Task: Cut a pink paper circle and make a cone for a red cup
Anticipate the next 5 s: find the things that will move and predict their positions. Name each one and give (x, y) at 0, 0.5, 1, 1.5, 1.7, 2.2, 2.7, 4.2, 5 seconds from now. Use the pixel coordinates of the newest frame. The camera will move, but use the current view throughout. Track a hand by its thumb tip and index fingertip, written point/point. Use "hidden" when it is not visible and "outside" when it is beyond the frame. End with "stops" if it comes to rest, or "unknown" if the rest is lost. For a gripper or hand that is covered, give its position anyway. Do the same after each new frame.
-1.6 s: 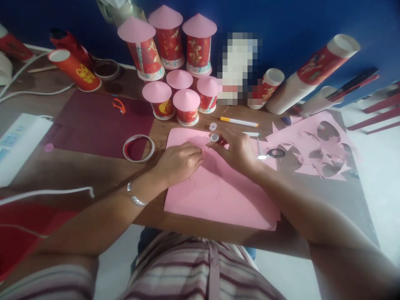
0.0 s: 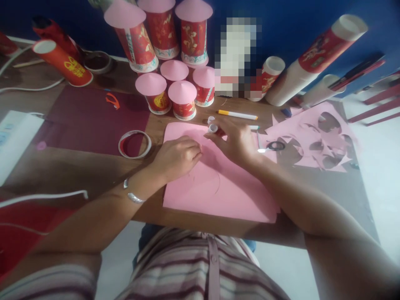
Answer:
white glue stick: (214, 129) (217, 130) (224, 126) (213, 130) (226, 122) (241, 124) (215, 126) (227, 134) (228, 136)
left hand: (201, 150)/(198, 154) (202, 151)/(199, 154) (202, 150)/(199, 153) (202, 151)/(198, 154) (203, 151)/(200, 153) (202, 153)/(199, 154) (203, 150)/(199, 153) (226, 137)/(220, 135) (228, 138)/(223, 136)
right hand: (208, 132)/(211, 134) (210, 134)/(213, 134) (216, 129)/(218, 129) (209, 134)/(210, 135) (219, 124)/(222, 125) (242, 118)/(242, 123) (211, 130)/(212, 129) (239, 130)/(233, 130) (240, 136)/(237, 129)

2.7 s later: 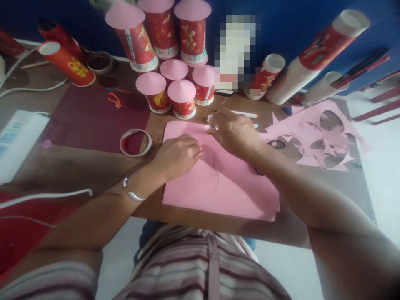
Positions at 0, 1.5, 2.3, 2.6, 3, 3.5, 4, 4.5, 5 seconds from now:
white glue stick: (214, 124) (225, 132) (226, 134) (227, 133) (248, 107) (245, 113) (234, 123) (228, 126) (226, 129)
small translucent glue cap: (210, 118) (210, 118) (210, 118) (210, 118) (210, 118) (215, 113) (215, 123) (213, 126) (213, 129)
left hand: (201, 149)/(198, 152) (223, 135)/(217, 133) (226, 136)/(220, 134) (225, 137)/(220, 133) (210, 128)/(214, 110) (212, 117)/(217, 114) (214, 127)/(217, 122) (209, 129)/(212, 124) (211, 127)/(211, 127)
right hand: (210, 128)/(211, 128) (236, 128)/(231, 128) (237, 134)/(234, 128) (238, 132)/(232, 129) (254, 113)/(253, 115) (254, 115)/(249, 114) (244, 121)/(239, 121) (235, 129)/(232, 125) (231, 129)/(228, 127)

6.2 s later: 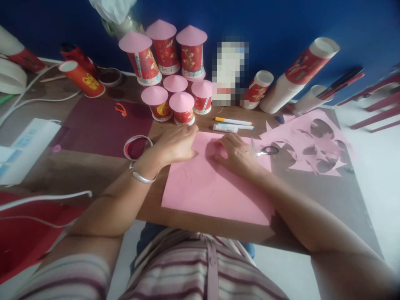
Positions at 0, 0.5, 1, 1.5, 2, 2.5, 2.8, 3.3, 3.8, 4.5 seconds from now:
pink paper circle (cone): (208, 146) (207, 146) (210, 136) (213, 137) (219, 141) stops
left hand: (194, 150)/(193, 137) (200, 152)/(195, 139) (211, 132)/(203, 133) (214, 134)/(207, 139) (220, 139)/(211, 142) (220, 140)/(211, 143) (221, 138)/(216, 135) (219, 148)/(218, 134) (217, 153)/(219, 137) (217, 150)/(217, 131)
right hand: (215, 153)/(218, 147) (213, 154)/(214, 144) (220, 142)/(223, 144) (221, 140)/(225, 145) (220, 141)/(227, 146) (220, 141)/(227, 140) (221, 141)/(227, 132) (219, 144)/(224, 133) (217, 146)/(223, 132) (235, 127)/(225, 135)

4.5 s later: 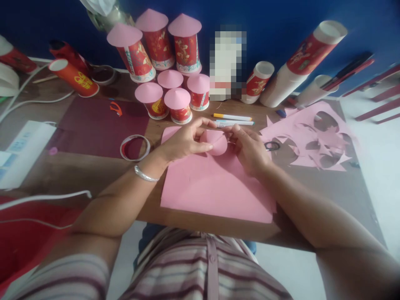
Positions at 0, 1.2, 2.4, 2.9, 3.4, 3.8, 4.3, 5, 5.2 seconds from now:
left hand: (215, 148)/(215, 128) (217, 135)/(213, 127) (216, 131)/(212, 124) (214, 131)/(211, 122) (214, 127)/(209, 120) (215, 132)/(210, 129) (217, 138)/(209, 141) (217, 135)/(207, 140) (216, 128)/(209, 138)
right hand: (233, 124)/(223, 132) (218, 138)/(223, 147) (217, 148)/(216, 145) (221, 140)/(222, 145) (224, 135)/(220, 144) (219, 141)/(222, 145) (214, 145)/(218, 148) (214, 144)/(217, 148) (221, 138)/(223, 144)

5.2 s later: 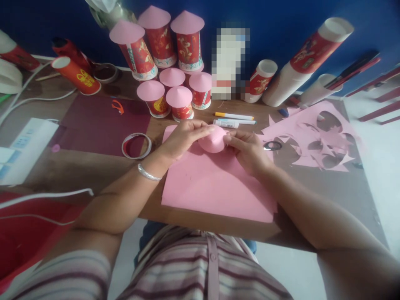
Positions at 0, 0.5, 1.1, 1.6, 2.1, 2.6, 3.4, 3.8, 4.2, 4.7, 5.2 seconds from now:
black-handled scissors: (269, 148) (269, 148) (269, 148) (269, 148) (269, 148) (269, 148) (269, 148) (257, 152) (258, 133) (225, 134) (225, 141)
left hand: (218, 127)/(210, 137) (216, 127)/(213, 135) (216, 130)/(205, 136) (221, 141)/(210, 140) (219, 141)/(211, 142) (213, 135)/(202, 136) (214, 129)/(205, 135) (214, 128)/(203, 134) (212, 128)/(203, 134) (213, 131)/(202, 136) (213, 132)/(205, 135)
right hand: (223, 137)/(225, 143) (225, 133)/(227, 142) (225, 134)/(225, 145) (218, 141)/(221, 147) (222, 139)/(222, 145) (240, 126)/(236, 130) (267, 159)/(266, 149) (278, 157)/(266, 154) (260, 140)/(253, 135) (230, 140)/(224, 134) (227, 155)/(222, 143)

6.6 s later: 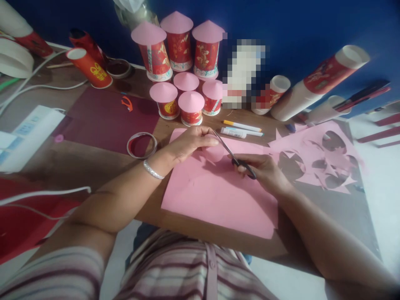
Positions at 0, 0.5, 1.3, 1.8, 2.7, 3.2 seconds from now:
pink paper circle (cone): (212, 149) (212, 149) (216, 147) (218, 148) (226, 155) (230, 157)
black-handled scissors: (234, 156) (234, 156) (247, 151) (253, 160) (273, 159) (273, 159)
left hand: (219, 143)/(215, 143) (219, 143)/(214, 144) (223, 142)/(214, 142) (226, 142)/(215, 144) (231, 153)/(221, 154) (234, 156)/(224, 157)
right hand: (233, 167)/(228, 157) (232, 168)/(228, 158) (249, 159)/(248, 150) (259, 159)/(256, 157) (232, 157)/(233, 159) (228, 162)/(230, 164)

